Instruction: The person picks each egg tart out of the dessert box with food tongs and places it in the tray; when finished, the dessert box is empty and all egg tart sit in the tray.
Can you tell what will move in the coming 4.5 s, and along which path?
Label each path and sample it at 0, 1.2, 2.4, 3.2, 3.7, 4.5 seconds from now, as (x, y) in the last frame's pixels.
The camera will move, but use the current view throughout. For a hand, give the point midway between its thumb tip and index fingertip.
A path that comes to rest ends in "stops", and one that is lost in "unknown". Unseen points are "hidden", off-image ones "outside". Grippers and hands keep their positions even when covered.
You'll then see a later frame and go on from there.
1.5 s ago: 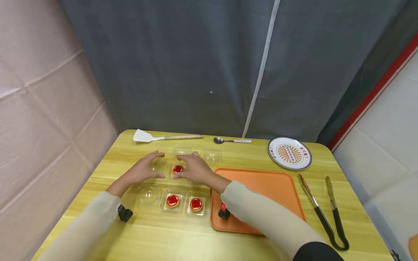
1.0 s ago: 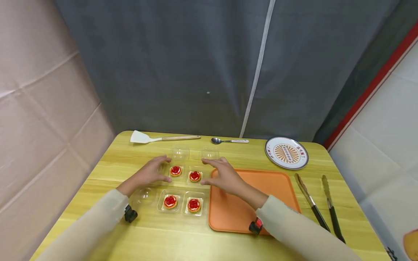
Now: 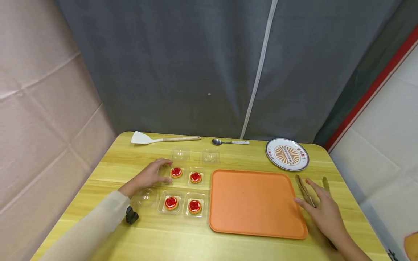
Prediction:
metal food tongs with black handle: (318, 203) (318, 204) (216, 170) (198, 169) (196, 168) (205, 167)
egg tart with red topping: (176, 172) (176, 172) (176, 172) (176, 172) (176, 171) (184, 167)
right hand: (302, 189) (314, 196) (205, 170) (188, 172) (185, 173) (194, 170)

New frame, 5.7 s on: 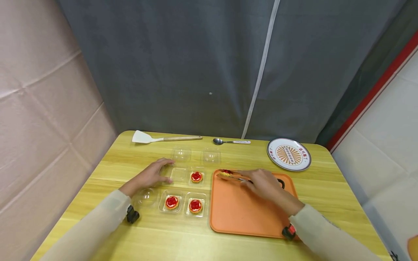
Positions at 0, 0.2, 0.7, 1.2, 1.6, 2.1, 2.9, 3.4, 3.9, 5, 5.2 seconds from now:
metal food tongs with black handle: (250, 180) (249, 180) (249, 184) (249, 182) (238, 176) (225, 173) (218, 172) (220, 172) (232, 171) (269, 182) (269, 182)
egg tart with red topping: (197, 177) (197, 177) (197, 177) (197, 177) (197, 177) (197, 177) (196, 175) (199, 172) (209, 169) (243, 174) (245, 174)
right hand: (238, 179) (239, 180) (238, 184) (238, 183) (227, 177) (213, 175) (208, 176) (209, 176) (220, 174) (258, 181) (259, 182)

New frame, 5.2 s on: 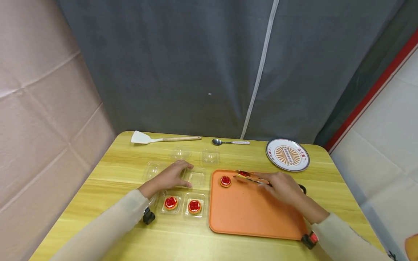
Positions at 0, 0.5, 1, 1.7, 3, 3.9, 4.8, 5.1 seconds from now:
metal food tongs with black handle: (268, 183) (268, 185) (267, 189) (260, 187) (205, 199) (196, 199) (194, 197) (198, 195)
egg tart with red topping: (244, 175) (241, 178) (239, 182) stops
right hand: (258, 182) (256, 184) (255, 188) (245, 188) (191, 202) (183, 202) (182, 202) (185, 199)

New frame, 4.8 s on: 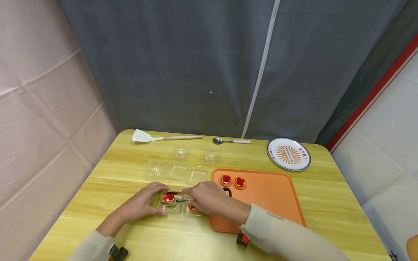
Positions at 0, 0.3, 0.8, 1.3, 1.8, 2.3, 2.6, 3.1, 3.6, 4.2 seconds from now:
metal food tongs with black handle: (195, 196) (198, 194) (216, 194) (240, 199) (255, 205) (256, 206) (256, 207) (255, 205) (235, 205) (225, 203)
egg tart with red topping: (168, 198) (171, 195) (187, 191) (210, 192) (224, 196) (226, 199) stops
left hand: (167, 202) (167, 202) (166, 202) (167, 202) (166, 202) (167, 201) (167, 201) (178, 201) (191, 206) (191, 204)
right hand: (182, 200) (185, 197) (204, 197) (228, 200) (242, 205) (244, 207) (244, 208) (241, 206) (224, 207) (213, 205)

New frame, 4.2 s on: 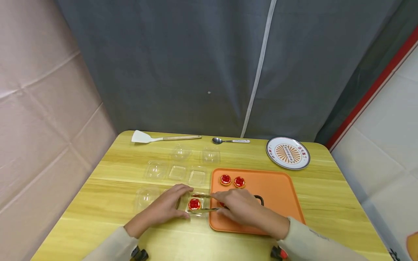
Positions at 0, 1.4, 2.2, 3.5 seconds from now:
metal food tongs with black handle: (224, 202) (231, 201) (272, 205) (279, 213)
egg tart with red topping: (195, 204) (203, 201) (240, 196) (243, 204)
right hand: (212, 205) (218, 204) (257, 205) (268, 207)

